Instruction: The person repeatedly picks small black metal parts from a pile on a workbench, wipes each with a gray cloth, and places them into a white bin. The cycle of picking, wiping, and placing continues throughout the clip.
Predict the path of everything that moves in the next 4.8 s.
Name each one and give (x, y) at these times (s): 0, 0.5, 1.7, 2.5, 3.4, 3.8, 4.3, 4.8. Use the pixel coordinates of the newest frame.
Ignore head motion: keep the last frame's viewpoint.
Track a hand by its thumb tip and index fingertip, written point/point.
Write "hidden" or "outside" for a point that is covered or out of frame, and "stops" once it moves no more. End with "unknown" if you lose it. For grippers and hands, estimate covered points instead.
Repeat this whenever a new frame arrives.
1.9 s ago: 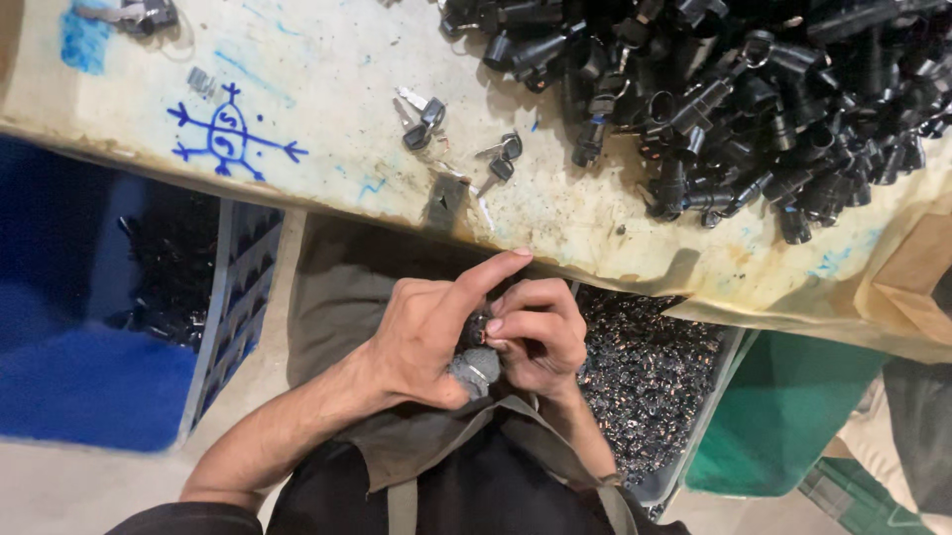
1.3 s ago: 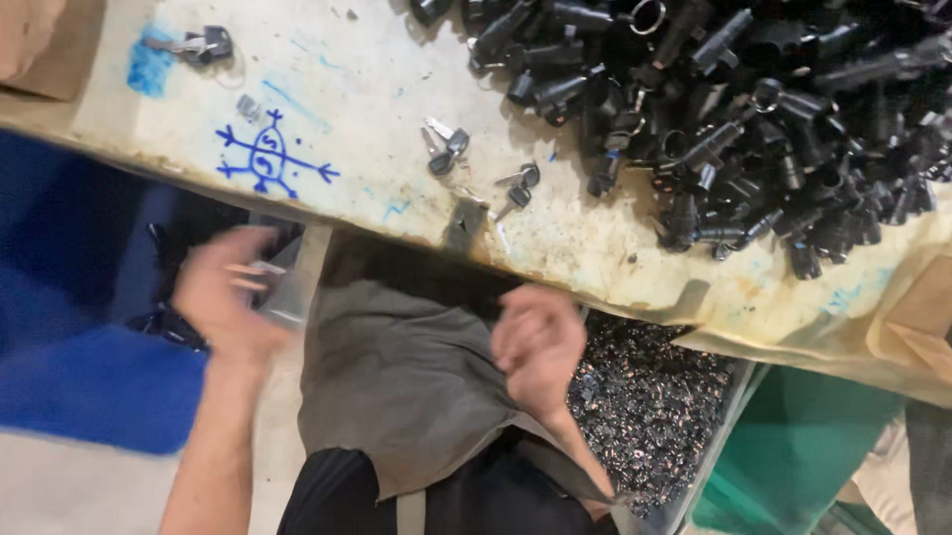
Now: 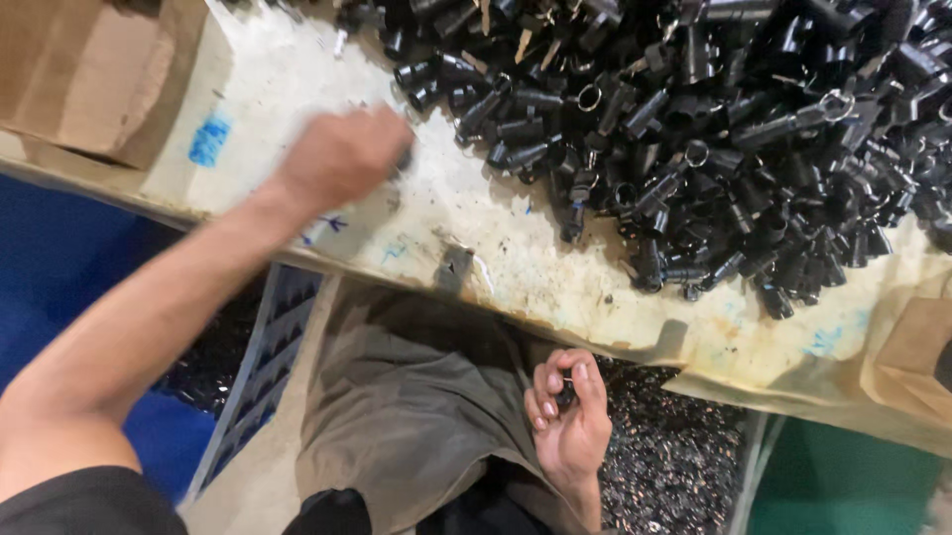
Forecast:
shallow brown cardboard box: (92, 77) hidden (295, 163) stops
black lock barrel: hidden hidden hidden (472, 359) (436, 378) hidden hidden hidden
black lock barrel: hidden hidden hidden (475, 202) (475, 202) (475, 202) (453, 192) (475, 378)
small round black switch cap: (565, 386) (569, 375) (575, 369) (524, 378) hidden hidden hidden hidden
small round black switch cap: hidden hidden hidden hidden hidden (537, 358) (572, 370) (528, 375)
right hand: (584, 367)/(565, 368) (594, 358)/(569, 356) (600, 377)/(580, 347) (529, 392)/(550, 378) (449, 387)/(446, 366) (564, 347)/(533, 327) (598, 375)/(570, 359) (539, 384)/(544, 366)

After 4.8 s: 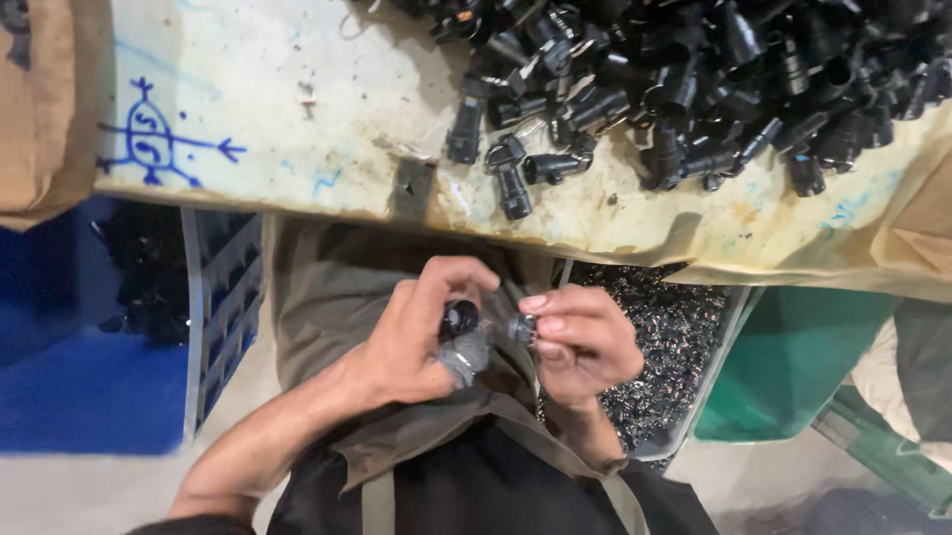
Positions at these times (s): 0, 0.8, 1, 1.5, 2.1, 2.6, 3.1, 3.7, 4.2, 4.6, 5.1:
black lock barrel: (464, 137) (464, 137) (464, 137) (475, 148) (488, 333) (492, 324) hidden hidden hidden hidden hidden
black lock barrel: (512, 190) (512, 190) (512, 190) (512, 190) (512, 190) (512, 190) (512, 190) (512, 190) (521, 152) (530, 112) (482, 350)
black lock barrel: (556, 166) (556, 166) (556, 166) (556, 166) (556, 166) (556, 166) (556, 166) (556, 166) (579, 97) (575, 114) (575, 114)
small round black switch cap: hidden (586, 304) (546, 295) (550, 296) (500, 316) (506, 313) hidden hidden hidden hidden hidden
small round black switch cap: hidden hidden hidden hidden hidden hidden hidden hidden hidden (744, 375) (536, 322)
left hand: (490, 331)/(480, 270) (177, 254)/(128, 232) (229, 271)/(156, 239) (489, 176)/(497, 149) (492, 359)/(517, 257) (472, 353)/(533, 238) (464, 387)/(547, 272) (191, 267)/(119, 246) (533, 145)/(581, 114) (548, 134)/(549, 90) (520, 353)/(514, 313)
right hand: (538, 340)/(541, 315) (645, 276)/(633, 268) (574, 290)/(548, 269) (576, 307)/(565, 269) (487, 362)/(508, 326) (490, 329)/(509, 316) (488, 361)/(485, 347) (637, 254)/(680, 258) (657, 285)/(664, 278) (765, 363)/(760, 350) (566, 302)/(547, 301)

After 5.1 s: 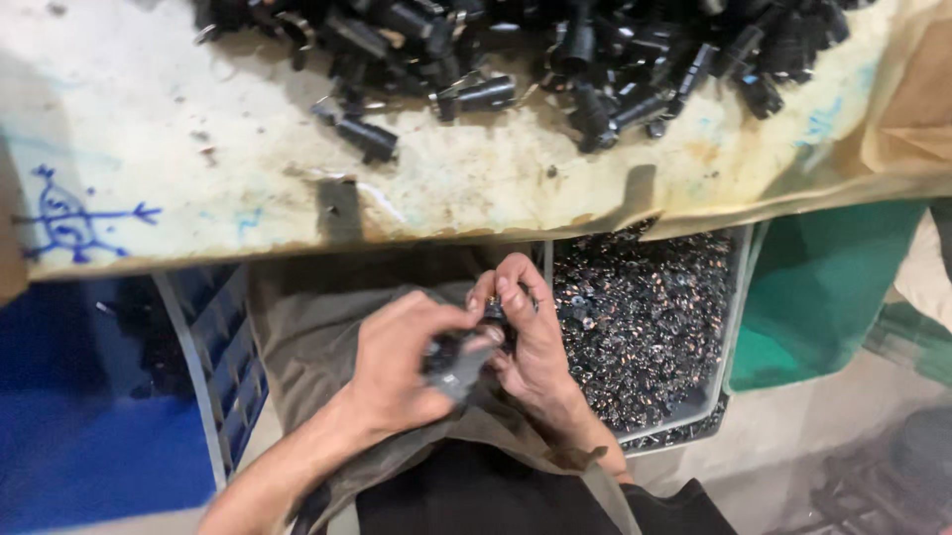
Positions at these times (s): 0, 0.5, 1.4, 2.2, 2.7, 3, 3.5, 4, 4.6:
black lock barrel: (367, 138) (367, 138) (367, 138) (409, 259) (432, 326) hidden hidden hidden hidden
black lock barrel with copper-colored key: hidden hidden hidden hidden hidden hidden outside outside (129, 334)
small round black switch cap: hidden hidden hidden (518, 272) (437, 325) hidden hidden hidden hidden
small round black switch cap: hidden hidden hidden hidden hidden hidden (491, 282) (524, 276) (459, 271)
left hand: (480, 350)/(461, 311) (477, 328)/(459, 310) (395, 376)/(416, 272) (384, 141)/(374, 91) (442, 344)/(438, 258) (438, 396)/(450, 260) (198, 297)/(129, 289) (240, 20)/outside (169, 325)/(126, 317)
right hand: (520, 288)/(505, 290) (520, 334)/(526, 315) (443, 354)/(430, 340) (547, 279)/(519, 241) (453, 342)/(466, 321) (439, 349)/(433, 335) (515, 259)/(478, 247) (549, 276)/(515, 254) (488, 264)/(461, 248)

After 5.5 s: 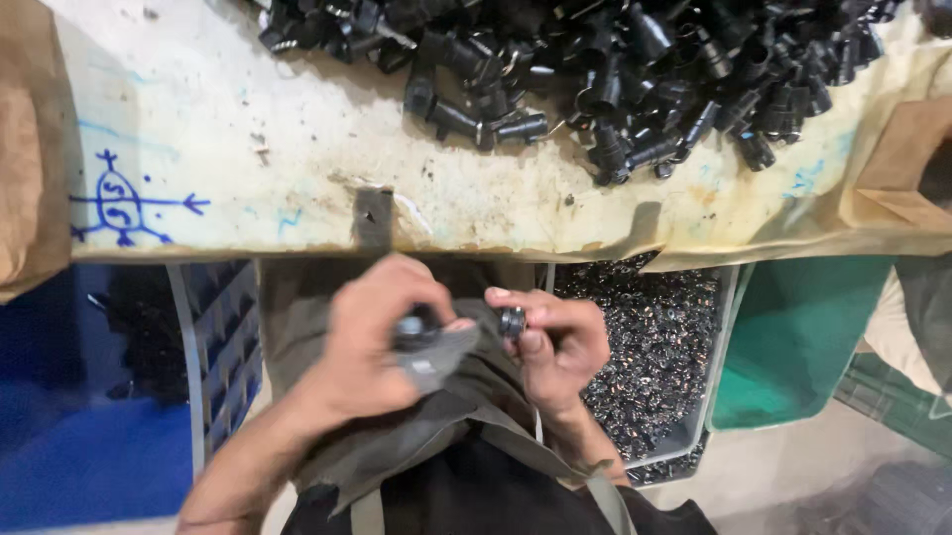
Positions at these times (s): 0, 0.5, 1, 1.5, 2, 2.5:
black lock barrel: (415, 327) (253, 330) (141, 333) hidden hidden hidden
black lock barrel: hidden hidden hidden (245, 18) (434, 327) hidden
small round black switch cap: hidden hidden (501, 308) (541, 309) (499, 328) hidden
left hand: (455, 328)/(438, 297) (442, 394)/(487, 277) (194, 298)/(133, 292) (226, 46)/outside (467, 345)/(454, 295) (436, 412)/(478, 286)
right hand: (530, 335)/(540, 313) (459, 365)/(453, 348) (525, 269)/(486, 285) (565, 303)/(524, 282) (519, 336)/(523, 315) (456, 368)/(446, 353)

